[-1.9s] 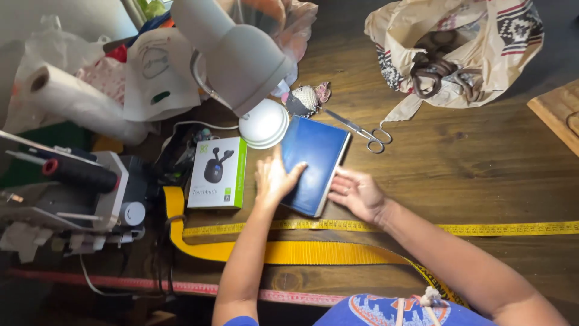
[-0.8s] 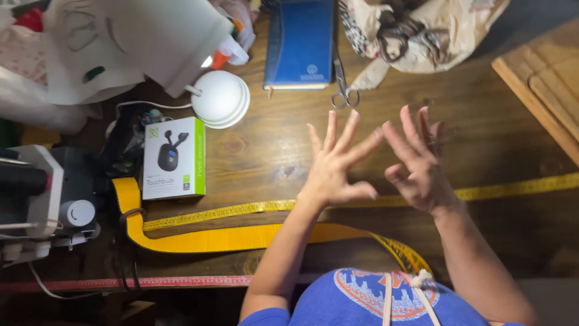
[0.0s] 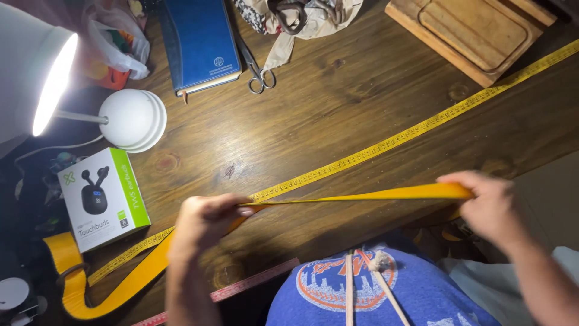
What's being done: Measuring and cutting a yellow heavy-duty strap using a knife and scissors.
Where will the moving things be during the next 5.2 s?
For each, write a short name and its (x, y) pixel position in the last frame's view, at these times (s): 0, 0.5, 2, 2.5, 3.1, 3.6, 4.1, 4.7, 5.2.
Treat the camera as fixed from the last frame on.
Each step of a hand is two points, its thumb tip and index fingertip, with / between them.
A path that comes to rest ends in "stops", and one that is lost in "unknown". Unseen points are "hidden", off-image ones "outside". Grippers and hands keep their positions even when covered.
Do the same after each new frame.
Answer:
yellow heavy-duty strap: (344, 197) (350, 122) (274, 192) (291, 168) (258, 165) (234, 159) (253, 131) (265, 139) (270, 139)
left hand: (249, 210)/(250, 203) (261, 164)/(247, 163) (424, 159)/(406, 146) (265, 132)/(232, 157) (184, 184)/(187, 167) (322, 145)/(302, 123) (306, 153)/(315, 136) (346, 162)/(348, 133) (347, 157)/(350, 128)
right hand: (472, 200)/(441, 175) (466, 79)/(466, 83) (386, 96)/(379, 82) (457, 174)/(450, 165) (373, 103)/(382, 104) (395, 120)/(399, 103) (398, 115)/(408, 106) (406, 105)/(407, 94) unknown

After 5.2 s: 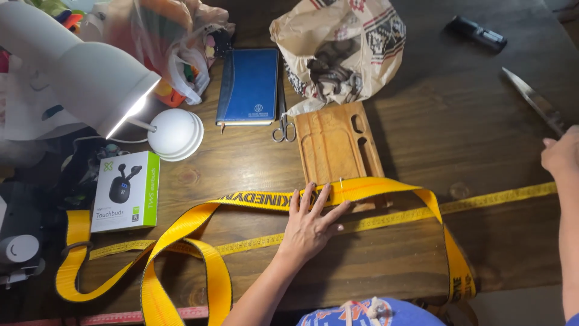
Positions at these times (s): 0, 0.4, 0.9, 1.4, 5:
left hand: (341, 227)/(349, 203) (343, 223)/(346, 197) (344, 228)/(334, 197) (341, 233)/(332, 197) unknown

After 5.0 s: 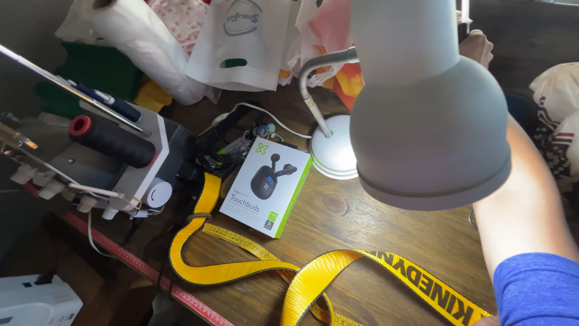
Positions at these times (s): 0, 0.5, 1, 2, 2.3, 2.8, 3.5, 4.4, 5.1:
yellow heavy-duty strap: hidden (430, 288) (424, 282) (426, 291) (427, 291) (435, 297) (436, 298) (431, 298) (431, 301)

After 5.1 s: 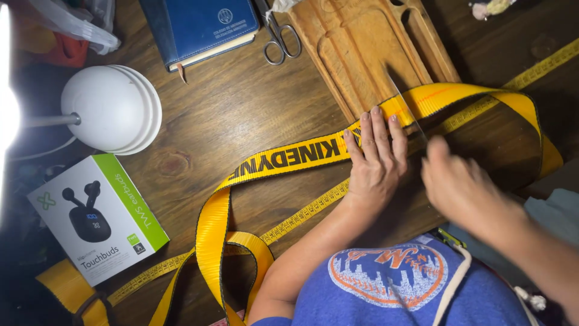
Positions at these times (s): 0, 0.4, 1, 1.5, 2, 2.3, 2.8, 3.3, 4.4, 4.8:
yellow heavy-duty strap: (306, 153) (304, 154) (297, 145) (313, 174) (309, 176) (303, 173) (300, 167) (301, 178) (316, 156) (320, 159)
kitchen knife: (412, 116) (421, 137) (473, 68) (509, 155) outside (498, 155) (490, 98) (510, 100) (465, 177) (467, 171)
left hand: (395, 143)/(393, 119) (395, 143)/(393, 119) (409, 146)/(391, 98) (444, 171)/(452, 159) (427, 136)/(441, 114) (418, 121)/(422, 123) (427, 145)/(415, 139) (430, 141)/(427, 141) (422, 128)/(429, 132) (435, 138)/(435, 139)
right hand: (423, 165)/(437, 163) (435, 181)/(450, 175) (442, 123)/(460, 107) (484, 138)/(517, 125) (541, 151)/(533, 126) (519, 205)/(519, 189) (469, 157)/(470, 153) (462, 166)/(484, 152) (469, 221)/(476, 222) (475, 208)/(468, 205)

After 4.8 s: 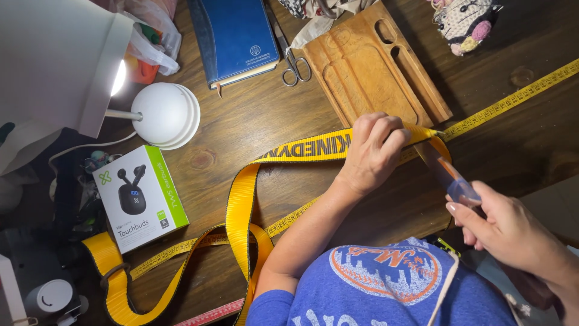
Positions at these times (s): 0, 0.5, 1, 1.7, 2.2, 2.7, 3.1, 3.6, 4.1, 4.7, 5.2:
yellow heavy-duty strap: (312, 148) (325, 176) (324, 172) (288, 155) (294, 140) (298, 148) (304, 145) (303, 140) (301, 145) stops
kitchen knife: (448, 174) (423, 134) (427, 169) (542, 177) (454, 172) outside (448, 28) (398, 108) (388, 115) stops
left hand: (402, 131)/(405, 134) (426, 169)/(440, 135) (418, 189)/(457, 152) (399, 171)/(388, 132) (398, 178)/(394, 138) (377, 106)/(368, 105) (397, 136)/(379, 102) (405, 152)/(368, 109) (394, 159)/(368, 111) (376, 139)/(368, 110) (375, 139)/(367, 110)
right hand: (456, 208)/(452, 207) (457, 197)/(471, 196) (456, 215)/(457, 194) (574, 261)/(565, 256) (460, 219)/(457, 209) (489, 57)/(517, 18) (463, 72)/(475, 53) (406, 141)/(418, 137) (400, 147)/(412, 149) stops

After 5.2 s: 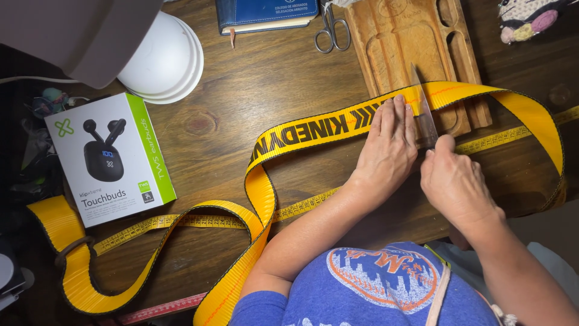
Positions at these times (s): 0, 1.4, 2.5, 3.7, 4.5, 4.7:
yellow heavy-duty strap: (317, 128) (318, 133) (315, 140) (315, 145) stops
kitchen knife: (425, 113) (420, 102) (416, 105) (422, 114) (401, 79) (420, 112)
left hand: (409, 139)/(409, 105) (413, 150)/(405, 102) (402, 142)/(403, 104) (409, 149)/(403, 106) (395, 136)/(400, 109) (406, 145)/(401, 107)
right hand: (430, 156)/(441, 159) (428, 154)/(435, 151) (426, 148)/(431, 145) (431, 156)/(439, 154) (419, 126)/(420, 121) (429, 156)/(437, 153)

